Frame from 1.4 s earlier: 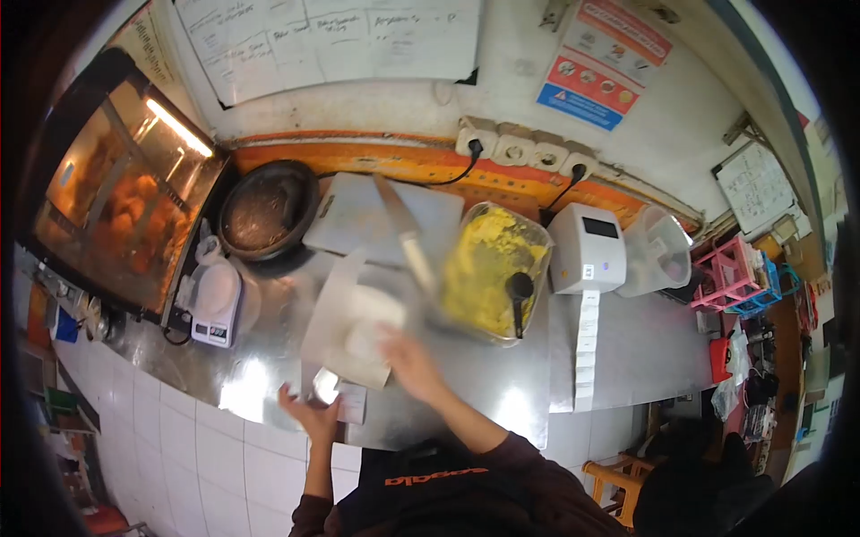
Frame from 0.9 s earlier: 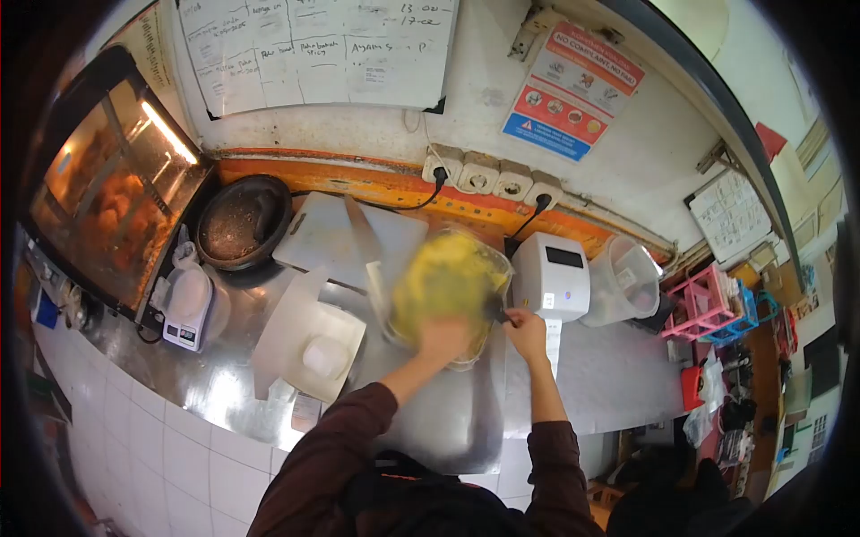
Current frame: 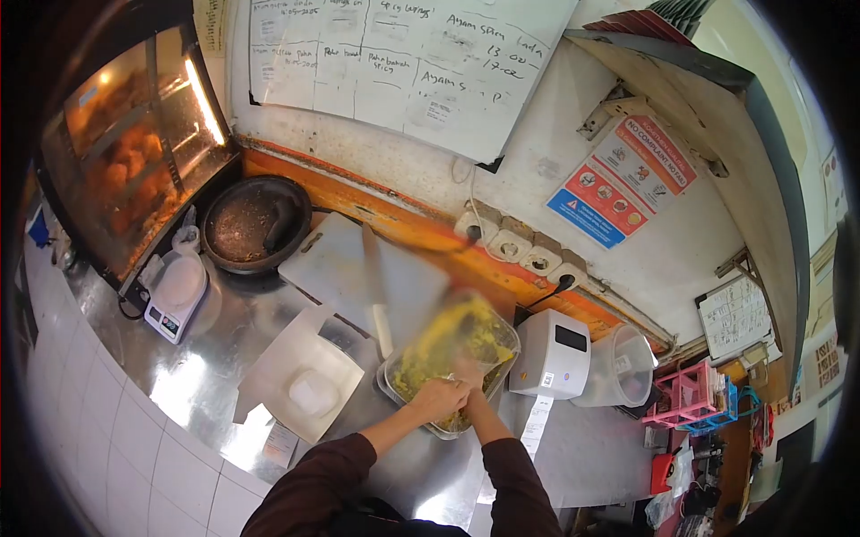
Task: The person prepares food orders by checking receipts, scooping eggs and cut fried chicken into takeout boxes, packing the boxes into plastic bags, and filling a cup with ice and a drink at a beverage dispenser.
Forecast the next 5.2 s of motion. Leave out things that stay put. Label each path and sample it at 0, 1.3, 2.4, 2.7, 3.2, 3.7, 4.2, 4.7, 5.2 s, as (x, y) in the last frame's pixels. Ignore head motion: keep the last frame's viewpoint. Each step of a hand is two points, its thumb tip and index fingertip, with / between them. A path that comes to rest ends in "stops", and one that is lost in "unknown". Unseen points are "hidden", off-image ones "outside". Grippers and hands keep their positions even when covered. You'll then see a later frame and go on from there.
black measuring scoop: hidden hidden hidden (471, 404) (435, 412) (440, 408) (426, 418) (436, 421) (435, 431)
left hand: (465, 394)/(459, 392) (458, 397)/(452, 394) (456, 401)/(452, 396) (454, 403)/(451, 399) (411, 429)/(412, 418) (409, 433)/(411, 417) (406, 432)/(407, 416) (407, 433)/(408, 416) (413, 438)/(413, 423)
right hand: (456, 359)/(461, 343) (464, 362)/(479, 349) (465, 412)/(461, 409) (493, 415)/(482, 406) (450, 434)/(439, 428) (467, 414)/(460, 416) (448, 426)/(441, 421) (473, 420)/(464, 418) (466, 435)/(455, 433)

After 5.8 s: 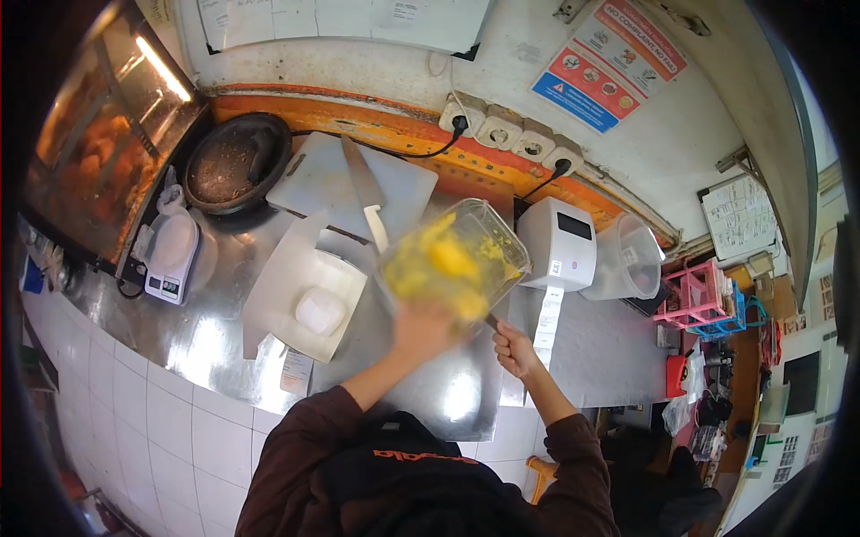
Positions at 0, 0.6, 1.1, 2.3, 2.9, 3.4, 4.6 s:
black measuring scoop: (472, 309) (477, 310) (440, 317) (352, 330) (422, 290) (197, 226) hidden
scoopful of scrambled egg: (469, 306) (474, 310) (438, 316) (313, 346) (313, 346) (313, 346) hidden
left hand: (458, 328)/(448, 319) (445, 308)/(440, 307) (425, 356)/(420, 344) (327, 438)/(309, 426) (169, 297)/(169, 304) (131, 196)/(132, 196) unknown
right hand: (501, 322)/(504, 329) (509, 313)/(504, 314) (485, 317)/(471, 315) (395, 350)/(391, 340) (429, 328)/(436, 328) (146, 228)/(157, 212) unknown

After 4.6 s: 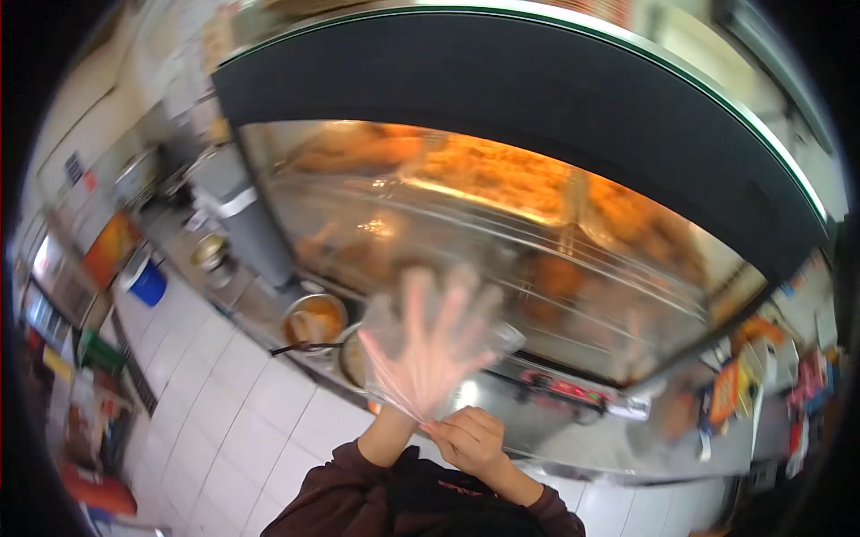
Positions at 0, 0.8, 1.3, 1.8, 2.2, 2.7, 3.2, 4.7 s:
sliding glass warmer door: (390, 248) (313, 216) (493, 244) (508, 249) (507, 248) (506, 246) (504, 243) (353, 201)
left hand: (357, 326)/(429, 280) (267, 206)/(272, 207) (304, 155)/(319, 133) (307, 119)/(312, 102) (296, 114)/(301, 98) (314, 112)/(321, 98) (309, 132)/(326, 118) (245, 199)/(265, 202)
right hand: (428, 427)/(434, 428) (368, 251)/(339, 222) (510, 281)/(547, 257) (519, 285)/(563, 264) (519, 282)/(561, 263) unknown

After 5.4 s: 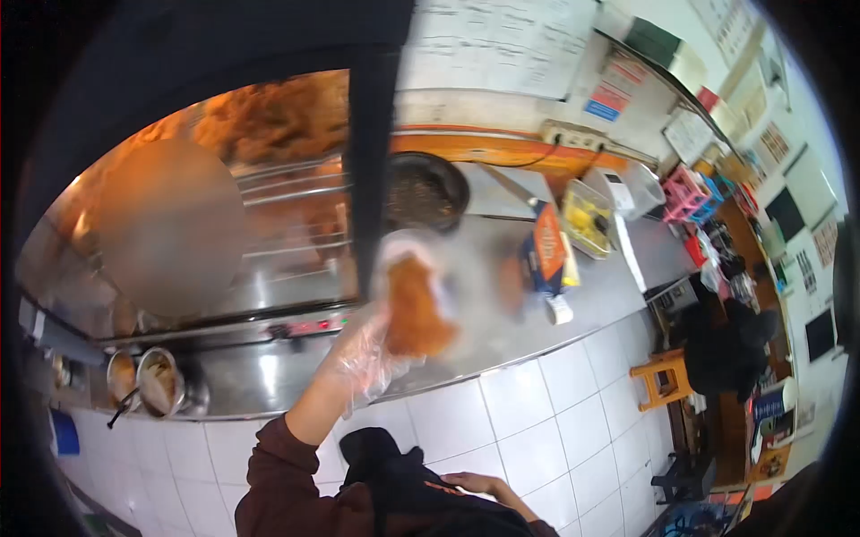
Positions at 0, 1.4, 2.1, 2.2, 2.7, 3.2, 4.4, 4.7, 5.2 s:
clear container of scrambled eggs: (589, 219) (584, 186) (575, 197) stops
white-handled kitchen knife: (513, 185) (513, 185) (532, 180) (528, 183) (512, 203) (525, 196) (511, 227) (517, 219) (559, 219)
fried chicken fillet: (415, 309) (516, 180) (525, 174) (525, 172) (507, 183) (508, 186) (512, 174) (512, 174) (498, 181)
left hand: (388, 302)/(409, 299) (502, 185)/(498, 184) (519, 176)/(503, 171) (517, 156)/(502, 152) (500, 165)/(494, 159) (509, 162)/(504, 154) (489, 179)/(482, 171) (498, 164)/(490, 153) (506, 185)/(511, 176)
right hand: (445, 481)/(439, 480) (601, 215)/(599, 209) (556, 191)/(558, 202) (554, 190)/(558, 205) (533, 202)/(540, 216) (542, 189)/(550, 206) (532, 213)/(541, 228) (544, 206)/(551, 223) (584, 220)/(589, 239)

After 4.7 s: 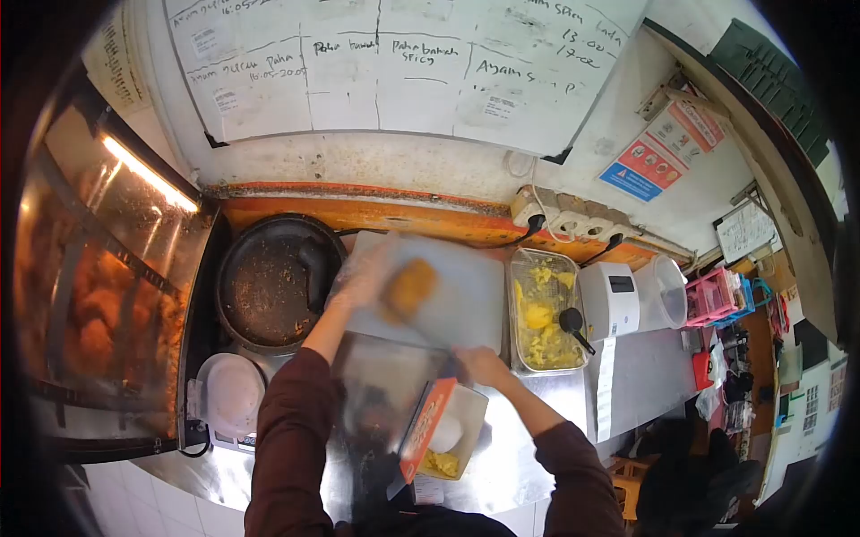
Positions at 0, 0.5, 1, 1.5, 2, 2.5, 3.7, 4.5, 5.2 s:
paper takeout box: (446, 431) (446, 431) (446, 431) (446, 431) (446, 431) (446, 431) (477, 438) (645, 405) (659, 374)
paper order receipt: (429, 491) (429, 491) (429, 491) (429, 491) (429, 491) (429, 491) (531, 466) (679, 413) (739, 358)
white-handled kitchen knife: (430, 337) (495, 353) (438, 284) (443, 302) stops
fried chicken fillet: (408, 290) (413, 276) (473, 333) (462, 409) (462, 409) (462, 409) (486, 407) (647, 386) (662, 369)
scoopful of scrambled egg: (439, 462) (439, 462) (439, 462) (439, 462) hidden hidden (456, 466) (631, 420) (649, 389)
left hand: (395, 264)/(390, 241) (415, 291)/(432, 274) (472, 349)/(502, 325) (484, 435)/(515, 414) (259, 480)/(214, 445) (242, 328)/(221, 330) (461, 426)/(476, 421) (672, 390)/(668, 387) (732, 366)/(736, 353)
right hand: (455, 349)/(470, 367) (518, 385)/(516, 415) (479, 347)/(487, 331) (520, 396)/(522, 386) (224, 308)/(229, 309) (337, 516)/(335, 506) (534, 471)/(524, 467) (674, 419)/(670, 417) (663, 298)/(659, 293)

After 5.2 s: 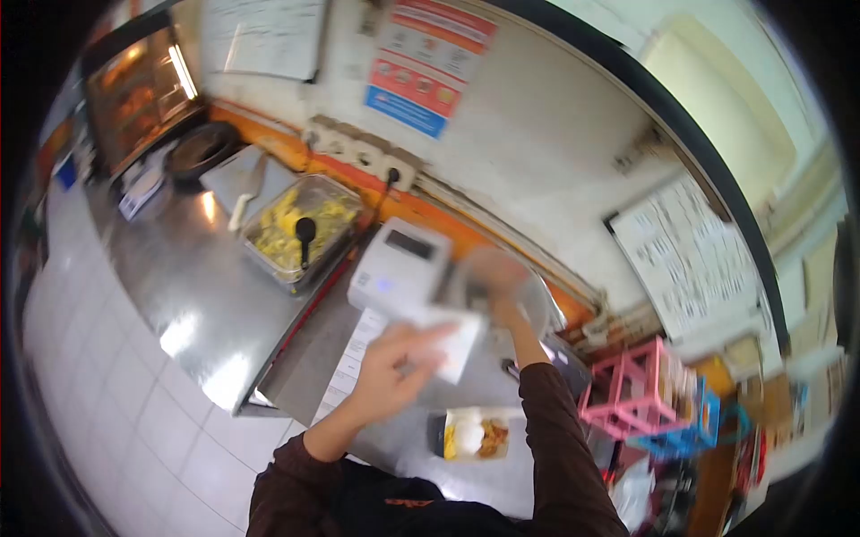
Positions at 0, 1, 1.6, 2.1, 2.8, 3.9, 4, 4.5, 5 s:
paper order receipt: (450, 342) (496, 405) (616, 434) (517, 414) (579, 424) (579, 483) (578, 478) (578, 480) hidden
green sauce packet: hidden (467, 416) (505, 434) (532, 445) stops
dark brown sauce packet: hidden hidden hidden hidden (556, 471) (521, 456) stops
left hand: (433, 358)/(442, 323) (490, 429)/(498, 390) (596, 453)/(614, 425) (517, 429)/(509, 426) (580, 444)/(581, 428) (562, 503)/(572, 490) stops
right hand: (490, 307)/(490, 302) (500, 441)/(500, 427) (521, 536)/(513, 534) (649, 423)/(651, 422) (597, 465)/(596, 459) (616, 475)/(619, 473) (619, 474)/(624, 472) (622, 476)/(623, 477) (583, 508)/(583, 504)

